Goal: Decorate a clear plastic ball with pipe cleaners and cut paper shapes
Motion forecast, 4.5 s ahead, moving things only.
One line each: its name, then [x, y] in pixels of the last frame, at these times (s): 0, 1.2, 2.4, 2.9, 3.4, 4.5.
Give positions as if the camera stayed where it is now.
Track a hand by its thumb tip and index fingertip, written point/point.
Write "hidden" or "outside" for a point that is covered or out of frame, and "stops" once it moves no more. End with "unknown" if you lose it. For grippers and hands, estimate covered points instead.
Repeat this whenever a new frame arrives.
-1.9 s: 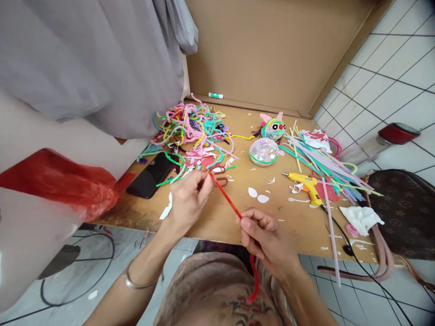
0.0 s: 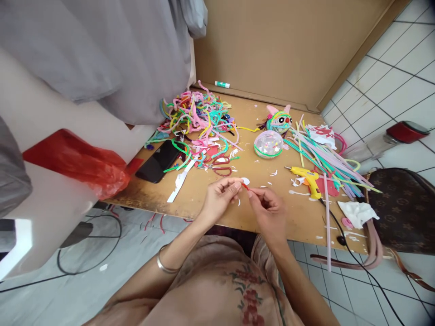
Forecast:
red pipe cleaner: [246, 187] [251, 200] [241, 198] [245, 202] [252, 197] [259, 201]
left hand: [242, 182]/[240, 185] [245, 207]/[247, 210] [242, 198]/[239, 204] [240, 203]/[241, 206] [247, 192]/[240, 200] [254, 199]/[247, 206]
right hand: [249, 193]/[246, 197] [257, 204]/[253, 211] [247, 201]/[246, 206] [248, 206]/[249, 212] [250, 200]/[246, 196] [254, 201]/[249, 201]

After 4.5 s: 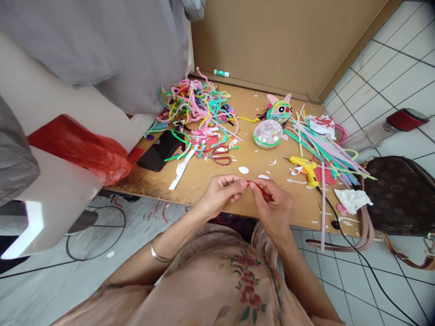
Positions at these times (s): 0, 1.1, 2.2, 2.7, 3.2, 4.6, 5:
red pipe cleaner: [257, 185] [255, 184] [245, 196] [246, 196] [236, 175] [273, 201] [246, 188]
left hand: [252, 182]/[246, 190] [251, 180]/[245, 189] [231, 190]/[232, 197] [236, 190]/[233, 191] [231, 177]/[225, 183] [230, 173]/[227, 183] [230, 181]/[231, 198]
right hand: [253, 185]/[248, 186] [252, 185]/[248, 184] [233, 193]/[231, 194] [236, 194]/[234, 193] [234, 177]/[228, 175] [228, 184]/[228, 179] [236, 188]/[236, 190]

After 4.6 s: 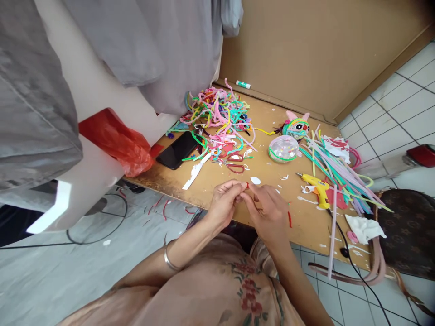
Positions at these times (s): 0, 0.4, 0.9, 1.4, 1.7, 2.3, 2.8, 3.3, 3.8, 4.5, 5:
red pipe cleaner: [290, 219] [263, 201] [263, 208] [253, 202] [259, 206] [261, 207] [260, 204] [260, 206] [263, 209] [295, 214] [257, 211]
left hand: [249, 184]/[244, 193] [249, 192]/[246, 208] [257, 209]/[249, 209] [251, 197]/[245, 202] [249, 200]/[246, 207] [252, 206]/[248, 210] [251, 202]/[247, 205] [252, 200]/[246, 205] [250, 201]/[245, 211] [248, 199]/[244, 203] [249, 200]/[242, 214]
right hand: [245, 194]/[245, 189] [252, 200]/[252, 202] [254, 208]/[250, 206] [249, 203]/[248, 206] [251, 205]/[249, 207] [254, 208]/[248, 208] [253, 205]/[250, 207] [253, 205]/[249, 207] [255, 206]/[251, 212] [247, 206]/[247, 203] [248, 205]/[251, 213]

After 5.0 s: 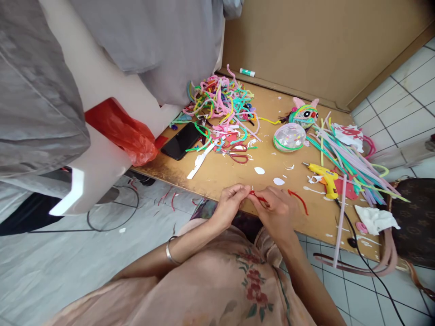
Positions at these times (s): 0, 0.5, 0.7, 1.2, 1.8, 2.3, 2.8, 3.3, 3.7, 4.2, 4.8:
red pipe cleaner: [260, 198] [263, 209] [289, 188] [297, 206] [270, 200] [268, 210] [260, 202] [267, 201] [266, 202] [266, 193] [271, 201]
left hand: [251, 187]/[245, 201] [257, 205]/[248, 208] [257, 204]/[248, 209] [255, 187]/[248, 196] [258, 191]/[253, 203] [256, 204]/[250, 209] [254, 192]/[248, 199] [248, 188]/[252, 203] [259, 197]/[252, 202] [259, 184]/[253, 190] [263, 196]/[258, 203]
right hand: [250, 192]/[254, 201] [253, 206]/[250, 206] [257, 205]/[250, 205] [256, 197]/[250, 196] [261, 197]/[257, 198] [256, 204]/[250, 207] [254, 199]/[250, 195] [256, 199]/[255, 198] [255, 203]/[253, 202] [256, 195]/[255, 187] [260, 200]/[258, 200]

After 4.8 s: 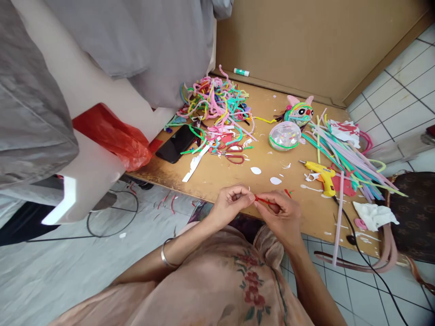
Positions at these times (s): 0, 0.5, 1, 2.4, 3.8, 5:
red pipe cleaner: [266, 202] [264, 206] [252, 201] [210, 205] [272, 165] [264, 176]
left hand: [258, 197]/[254, 204] [256, 209]/[250, 213] [245, 193]/[239, 200] [205, 198]/[207, 202] [267, 155]/[259, 164] [255, 169]/[249, 177]
right hand: [255, 201]/[254, 201] [255, 208]/[255, 204] [242, 200]/[241, 197] unknown

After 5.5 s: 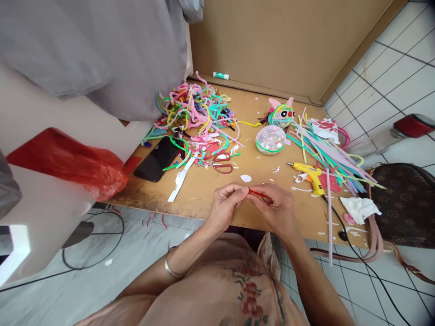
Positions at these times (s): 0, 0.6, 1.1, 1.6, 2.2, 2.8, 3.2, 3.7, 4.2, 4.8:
red pipe cleaner: [259, 195] [257, 195] [255, 200] [259, 206] [249, 199] [246, 212] [257, 204] [247, 198] [247, 200] [255, 204]
yellow hot glue gun: [313, 175] [313, 175] [313, 175] [313, 175] [313, 175] [317, 169] [313, 163] [310, 168] stops
left hand: [248, 187]/[244, 201] [251, 195]/[246, 200] [247, 196]/[245, 201] [254, 205]/[249, 209] [231, 185]/[227, 189] [230, 202]/[222, 208] [237, 197]/[229, 205] [243, 198]/[237, 203] [240, 196]/[237, 201] [251, 207]/[245, 208]
right hand: [248, 194]/[246, 193] [248, 199]/[245, 191] [245, 198]/[244, 200] [248, 206]/[244, 203] [258, 212]/[247, 212] [318, 180]/[319, 171] [313, 172]/[317, 167] [248, 203]/[237, 190] [239, 203]/[238, 201] [245, 207]/[243, 207]

